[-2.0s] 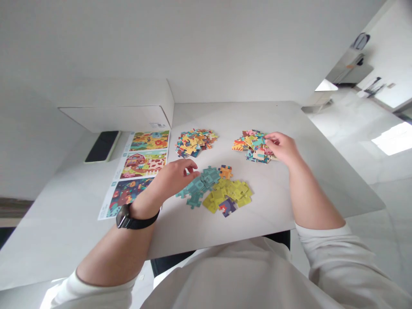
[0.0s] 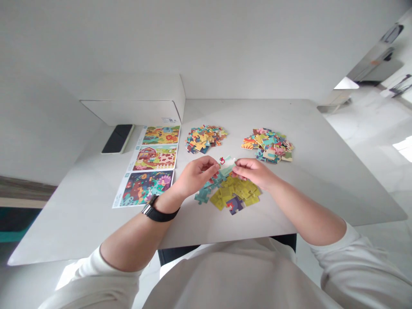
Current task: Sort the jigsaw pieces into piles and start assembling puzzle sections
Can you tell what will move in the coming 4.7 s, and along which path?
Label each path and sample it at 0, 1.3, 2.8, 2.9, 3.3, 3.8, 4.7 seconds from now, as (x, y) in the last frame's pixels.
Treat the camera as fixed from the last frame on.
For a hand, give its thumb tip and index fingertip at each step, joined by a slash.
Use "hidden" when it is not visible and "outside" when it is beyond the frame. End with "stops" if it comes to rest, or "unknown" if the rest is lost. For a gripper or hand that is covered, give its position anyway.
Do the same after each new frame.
pale green puzzle piece with red mark: (227, 166) (288, 160) stops
mint green puzzle piece: hidden hidden (228, 170) (229, 172) (230, 170) (198, 142) hidden
left hand: (221, 165)/(217, 171) (210, 169)/(208, 167) (224, 174)/(221, 174) (223, 171)/(219, 175) (223, 172)/(217, 178) (194, 147)/(190, 152) (222, 165)/(220, 168)
right hand: (232, 168)/(233, 175) (287, 151)/(294, 158) (234, 167)/(235, 171) (234, 168)/(236, 172) (236, 161)/(234, 167) (236, 164)/(235, 167) (236, 159)/(240, 160)

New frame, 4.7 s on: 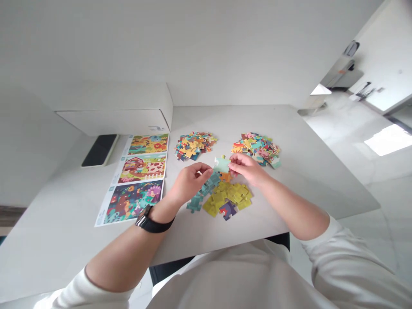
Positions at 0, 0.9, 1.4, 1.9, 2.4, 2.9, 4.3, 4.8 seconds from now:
mint puzzle piece with yellow detail: (222, 164) (256, 152) stops
pink puzzle piece with dark red patch: hidden hidden hidden (215, 181) (221, 178) (219, 174) (190, 141) (190, 141)
left hand: (213, 171)/(211, 174) (210, 187)/(208, 174) (210, 189)/(212, 180) (211, 175)/(210, 180) (215, 176)/(213, 179) stops
right hand: (226, 164)/(231, 165) (238, 163)/(237, 160) (226, 182)/(219, 179) (222, 178)/(220, 180) (224, 173)/(225, 175) (229, 161)/(226, 168) (225, 172)/(229, 170) (229, 174)/(227, 179)

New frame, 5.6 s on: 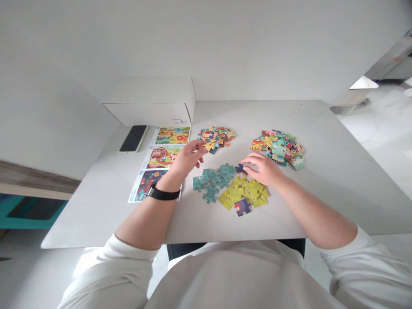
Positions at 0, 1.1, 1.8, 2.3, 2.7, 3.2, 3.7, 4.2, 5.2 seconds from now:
red barn puzzle piece: hidden (230, 164) (229, 166) (210, 136) (210, 136) (210, 136) hidden hidden hidden
dark blue puzzle piece: (241, 169) (241, 169) (241, 169) (242, 170) (245, 170) (238, 167) (214, 134) hidden hidden
left hand: (208, 150)/(207, 144) (224, 166)/(225, 170) (227, 163)/(222, 167) (206, 144)/(203, 138) (224, 160)/(223, 156) (236, 170)/(231, 172) (204, 143)/(201, 137) (211, 178)/(213, 169) (227, 164)/(225, 163)
right hand: (244, 168)/(239, 165) (245, 161)/(242, 167) (242, 164)/(243, 170) (244, 168)/(243, 167) (245, 171)/(246, 168) (250, 154)/(242, 162) (244, 160)/(241, 164) (242, 168)/(240, 170) (243, 164)/(243, 172)

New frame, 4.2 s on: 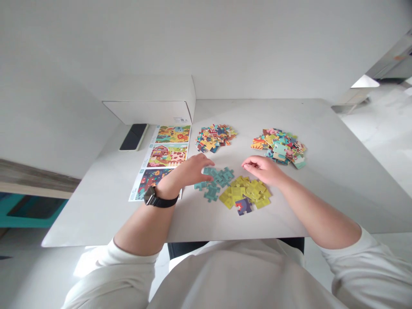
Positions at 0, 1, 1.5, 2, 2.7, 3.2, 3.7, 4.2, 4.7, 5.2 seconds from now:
yellow and brown puzzle piece: hidden hidden hidden hidden hidden hidden (213, 172) (236, 167) (238, 167) (278, 137)
left hand: (212, 177)/(214, 167) (228, 162)/(226, 161) (234, 171)/(230, 176) (230, 169)/(227, 171) (211, 176)/(209, 168) (215, 171)/(212, 167) (216, 176)/(217, 173) (231, 173)/(230, 175) (234, 179)/(235, 183) (223, 166)/(225, 163)
right hand: (244, 166)/(241, 169) (244, 163)/(245, 171) (248, 159)/(247, 168) unknown

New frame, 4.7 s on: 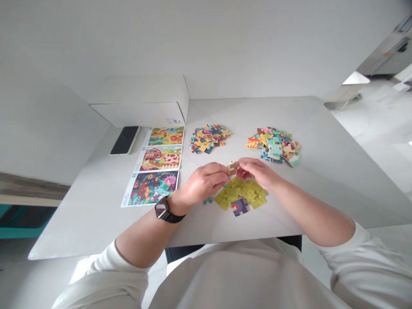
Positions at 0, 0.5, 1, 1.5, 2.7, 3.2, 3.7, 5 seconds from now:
yellow and brown puzzle piece: (233, 168) (272, 136) hidden hidden hidden hidden hidden hidden
lime green patterned puzzle piece: hidden hidden hidden hidden (228, 161) (193, 144) (200, 146) (200, 146)
pale mint puzzle piece with teal back: hidden hidden hidden hidden (218, 179) (218, 179) (218, 179) (231, 163)
left hand: (228, 181)/(230, 184) (218, 167)/(220, 164) (216, 171)/(215, 166) (219, 178)/(219, 173) (225, 165)/(220, 167) (191, 144)/(188, 145) (198, 154)/(198, 153) (226, 167)/(223, 168)
right hand: (236, 166)/(237, 174) (276, 137)/(278, 143) (285, 138)/(284, 138) (239, 168)/(236, 168) (238, 163)/(237, 168) (238, 164)/(234, 167) (237, 165)/(235, 167) (237, 166)/(238, 171)

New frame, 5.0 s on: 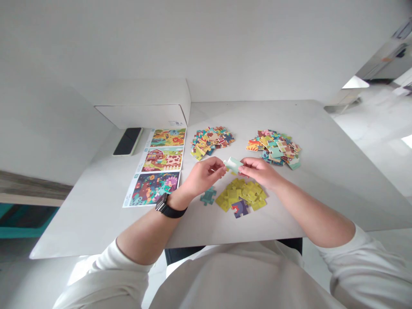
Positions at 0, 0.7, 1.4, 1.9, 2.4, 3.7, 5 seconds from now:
pale mint puzzle piece with teal back: (232, 165) (287, 138) hidden hidden hidden hidden hidden
green and brown puzzle piece with teal back: (197, 186) (197, 186) (198, 184) (200, 173) (231, 180) hidden hidden
olive green puzzle piece with teal back: (208, 197) (208, 197) (208, 197) (208, 197) (208, 197) (209, 195) (199, 150)
left hand: (228, 169)/(224, 169) (220, 166)/(218, 165) (197, 183)/(200, 173) (199, 175)/(201, 167) (226, 177)/(227, 181) (205, 198)/(212, 187) (196, 154)/(199, 141)
right hand: (238, 168)/(239, 173) (283, 139)/(291, 136) (289, 144)/(290, 145) (252, 160)/(251, 163) (235, 176)/(233, 177) (255, 158)/(253, 160) (249, 163)/(247, 165)

